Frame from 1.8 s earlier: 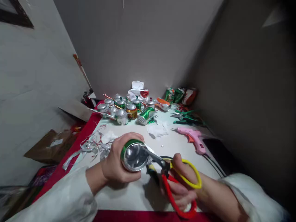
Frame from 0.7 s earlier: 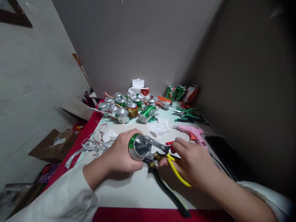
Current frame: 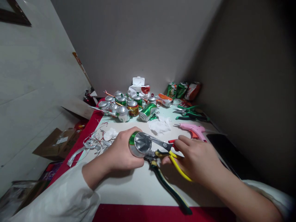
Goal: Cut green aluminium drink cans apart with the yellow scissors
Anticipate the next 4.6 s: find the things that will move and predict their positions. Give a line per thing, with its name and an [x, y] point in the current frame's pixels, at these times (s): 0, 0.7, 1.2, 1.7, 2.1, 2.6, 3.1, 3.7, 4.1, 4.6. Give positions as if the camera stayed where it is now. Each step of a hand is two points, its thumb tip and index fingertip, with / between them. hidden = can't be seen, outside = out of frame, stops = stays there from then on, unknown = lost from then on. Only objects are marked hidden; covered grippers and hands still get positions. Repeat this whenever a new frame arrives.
green and silver open-topped can: [139, 144] [137, 149] [134, 140] [142, 151] [142, 150] [143, 153] [144, 157] [141, 157] [146, 144] [144, 148]
scissors with yellow and red handles: [170, 152] [172, 162] [170, 157] [170, 157] [170, 156] [170, 158] [174, 164] [174, 165] [175, 157] [168, 156]
left hand: [140, 155]/[145, 141] [137, 161]/[145, 145] [140, 150]/[143, 129] [143, 163]/[152, 145] [143, 164]/[150, 147] [144, 167]/[150, 152] [143, 172]/[148, 158] [138, 172]/[144, 159] [150, 155]/[141, 116] [147, 157]/[151, 146]
right hand: [164, 155]/[178, 152] [159, 171]/[175, 172] [157, 164]/[172, 164] [157, 166]/[168, 157] [158, 172]/[168, 155] [160, 162]/[173, 161] [163, 175]/[177, 171] [167, 176]/[179, 178] [164, 154]/[172, 169] [157, 167]/[163, 152]

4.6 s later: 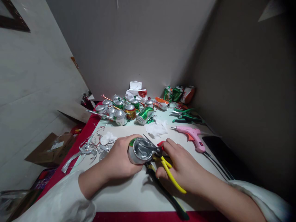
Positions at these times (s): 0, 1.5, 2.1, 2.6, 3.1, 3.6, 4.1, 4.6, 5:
green and silver open-topped can: [140, 151] [141, 156] [139, 153] [140, 157] [141, 159] [141, 157] [139, 154] [140, 156] [138, 160]
scissors with yellow and red handles: [163, 158] [170, 165] [163, 159] [166, 163] [168, 166] [171, 165] [163, 160] [164, 162] [166, 164]
left hand: [143, 160]/[147, 149] [140, 172]/[145, 159] [138, 168]/[144, 154] [138, 173]/[147, 158] [142, 178]/[147, 161] [139, 173]/[146, 160] [136, 169]/[144, 155] [137, 172]/[146, 157] [137, 180]/[142, 165]
right hand: [152, 170]/[159, 155] [162, 172]/[174, 176] [152, 179]/[159, 159] [155, 168]/[166, 164] [157, 173]/[168, 174] [162, 173]/[172, 176] [155, 176]/[158, 158] [154, 171]/[165, 164] [156, 174]/[168, 173]

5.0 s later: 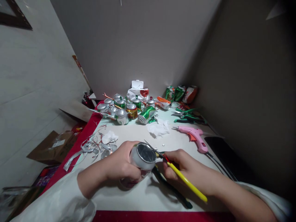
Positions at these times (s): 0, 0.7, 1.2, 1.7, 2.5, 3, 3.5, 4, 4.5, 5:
left hand: [140, 179]/[146, 164] [138, 180]/[145, 158] [139, 171]/[148, 156] [142, 168]/[148, 156] [141, 176]/[150, 160] [143, 168]/[150, 153] [143, 167]/[147, 157] [143, 168]/[148, 155] [143, 169]/[151, 155] [145, 169]/[149, 157]
right hand: [160, 174]/[171, 174] [172, 166]/[167, 181] [158, 179]/[164, 160] [156, 185]/[165, 163] [163, 175]/[175, 178] [164, 180]/[167, 165] [157, 176]/[166, 166] [156, 172]/[166, 167] [157, 177]/[166, 162] [155, 171]/[168, 165]

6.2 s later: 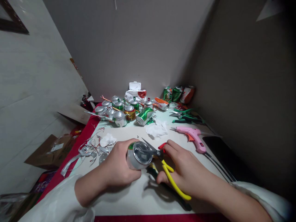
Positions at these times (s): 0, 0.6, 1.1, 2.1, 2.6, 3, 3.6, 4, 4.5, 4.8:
green and silver open-topped can: [139, 155] [137, 152] [138, 152] [133, 152] [131, 151] [132, 153] [132, 155] [134, 152] [134, 147] [135, 148]
scissors with yellow and red handles: [164, 160] [176, 161] [178, 165] [170, 168] [168, 170] [169, 170] [171, 172] [170, 169] [169, 165] [169, 166]
left hand: [139, 167]/[146, 156] [138, 163]/[142, 149] [136, 160]/[139, 144] [129, 162]/[139, 145] [127, 162]/[134, 147] [128, 166]/[135, 149] [130, 167]/[137, 148] [132, 162]/[138, 140] [134, 152]/[137, 136] [134, 154]/[136, 139]
right hand: [154, 174]/[162, 160] [170, 166]/[172, 174] [171, 162]/[177, 187] [162, 181]/[175, 186] [159, 174]/[168, 190] [166, 175]/[174, 193] [171, 171]/[183, 194] [171, 163]/[183, 187] [168, 157]/[164, 185] [162, 164]/[161, 180]

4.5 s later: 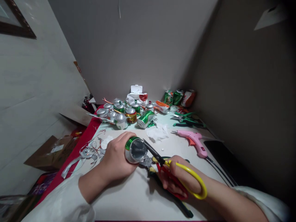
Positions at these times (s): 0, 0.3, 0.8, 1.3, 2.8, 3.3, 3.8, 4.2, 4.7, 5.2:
green and silver open-topped can: [136, 150] [136, 151] [138, 153] [138, 154] [134, 159] [133, 158] [133, 154] [135, 150] [136, 148] [138, 153]
scissors with yellow and red handles: [171, 170] [170, 170] [172, 172] [172, 172] [175, 179] [173, 179] [171, 176] [171, 175] [164, 176] [167, 176]
left hand: [136, 155]/[138, 140] [135, 157]/[137, 142] [138, 159]/[142, 142] [134, 162]/[141, 146] [132, 168]/[142, 159] [134, 168]/[141, 159] [133, 161]/[142, 150] [140, 158]/[139, 124] [136, 155]/[139, 137] [139, 160]/[141, 141]
right hand: [170, 161]/[165, 189] [164, 168]/[162, 185] [169, 167]/[166, 191] [166, 167]/[169, 194] [174, 161]/[187, 202] [173, 157]/[183, 202] [175, 159]/[168, 199] [172, 160]/[170, 200] [164, 159]/[161, 191] [175, 154]/[162, 196]

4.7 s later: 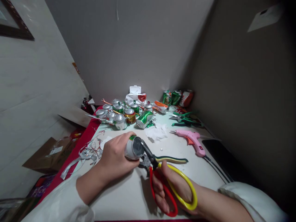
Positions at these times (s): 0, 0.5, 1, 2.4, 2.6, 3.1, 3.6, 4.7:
green and silver open-topped can: [134, 147] [136, 152] [137, 153] [135, 155] [135, 155] [135, 158] [132, 159] [103, 129]
scissors with yellow and red handles: [162, 174] [164, 174] [165, 175] [168, 175] [168, 176] [175, 184] [175, 181] [174, 173]
left hand: [135, 155]/[137, 137] [137, 159]/[139, 141] [137, 159]/[140, 141] [136, 161]/[140, 143] [136, 161]/[139, 142] [134, 166]/[140, 145] [132, 168]/[140, 146] [116, 135]/[108, 117]
right hand: [162, 157]/[159, 190] [172, 153]/[160, 194] [161, 157]/[161, 193] [163, 161]/[165, 197] [163, 162]/[167, 198] [166, 167]/[174, 209] [172, 159]/[184, 208] [176, 182]/[174, 191]

